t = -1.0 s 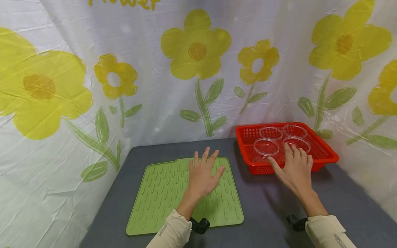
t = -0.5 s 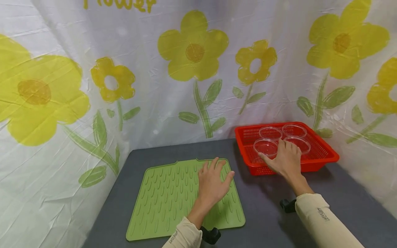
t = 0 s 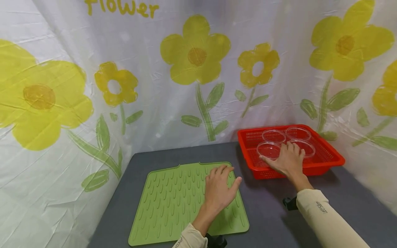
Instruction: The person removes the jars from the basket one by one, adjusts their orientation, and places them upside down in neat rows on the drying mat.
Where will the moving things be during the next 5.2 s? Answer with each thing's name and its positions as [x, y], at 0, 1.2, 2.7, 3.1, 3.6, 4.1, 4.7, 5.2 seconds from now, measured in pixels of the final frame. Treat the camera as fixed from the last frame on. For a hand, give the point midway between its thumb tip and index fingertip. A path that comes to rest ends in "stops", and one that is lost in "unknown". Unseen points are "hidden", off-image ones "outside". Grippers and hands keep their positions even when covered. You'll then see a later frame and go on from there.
clear plastic jar: [268, 156] [270, 147] [241, 172] [232, 171] [233, 170] [234, 172] [233, 180] [232, 181]
left hand: [233, 172] [233, 169] [236, 169] [226, 168] [222, 167] [220, 168] [223, 167] [222, 169]
right hand: [268, 150] [268, 140] [239, 166] [241, 167] [237, 173] [236, 176] [235, 183] [233, 184]

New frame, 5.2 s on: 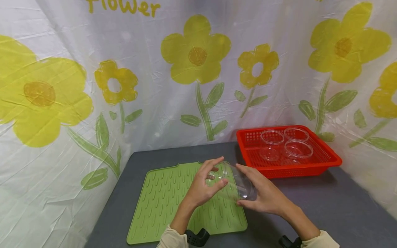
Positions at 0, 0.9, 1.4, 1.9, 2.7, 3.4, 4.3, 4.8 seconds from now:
clear plastic jar: [231, 180] [228, 177] [228, 177] [227, 180] [229, 184] [228, 183] [209, 178] [203, 172]
left hand: [222, 169] [210, 163] [208, 164] [208, 166] [230, 187] [223, 183] [200, 179] [161, 173]
right hand: [233, 183] [237, 177] [236, 177] [236, 178] [230, 180] [227, 177] [210, 175] [203, 167]

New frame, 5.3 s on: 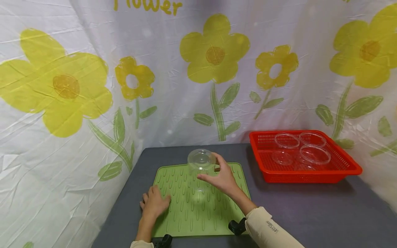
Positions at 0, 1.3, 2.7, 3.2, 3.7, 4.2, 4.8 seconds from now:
clear plastic jar: [200, 170] [170, 172] stops
right hand: [200, 163] [169, 165] [179, 168] [193, 169] [212, 165] [237, 160] [284, 153]

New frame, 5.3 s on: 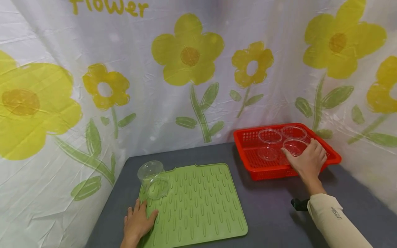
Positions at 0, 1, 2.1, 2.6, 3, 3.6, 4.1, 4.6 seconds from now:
clear plastic jar: [293, 152] [293, 153] [294, 147] [289, 143] [283, 145] [256, 167] [241, 179] [229, 190]
left hand: [150, 205] [150, 205] [150, 204] [149, 204] [144, 202] [170, 175] [213, 180] [223, 184]
right hand: [293, 144] [294, 149] [297, 141] [293, 134] [285, 137] [256, 157] [239, 169] [226, 181]

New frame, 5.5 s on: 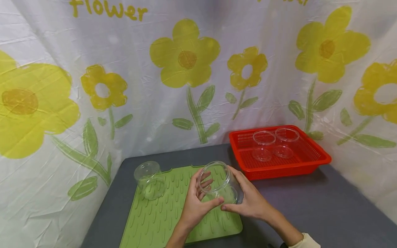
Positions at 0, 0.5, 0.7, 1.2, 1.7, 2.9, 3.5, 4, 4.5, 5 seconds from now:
clear plastic jar: [219, 185] [219, 186] [219, 186] [219, 191] [218, 194] [219, 191] [216, 191] [215, 196] [216, 196] [211, 189]
right hand: [219, 185] [218, 187] [218, 189] [218, 193] [217, 195] [229, 183] [225, 185] [216, 190] [212, 190] [213, 186]

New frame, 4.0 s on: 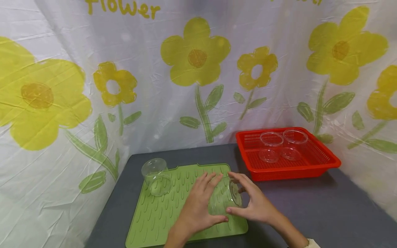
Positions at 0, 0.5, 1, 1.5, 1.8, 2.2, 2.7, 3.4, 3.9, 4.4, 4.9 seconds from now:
clear plastic jar: [222, 195] [223, 195] [218, 188] [210, 188] [209, 188] [207, 180] [196, 175] [188, 174] stops
left hand: [222, 197] [220, 195] [211, 187] [200, 187] [166, 185] [144, 197] [151, 212] [151, 212] unknown
right hand: [223, 189] [219, 189] [220, 185] [211, 183] [211, 178] [208, 172] [195, 166] [186, 166] [188, 166] [199, 169] [226, 156]

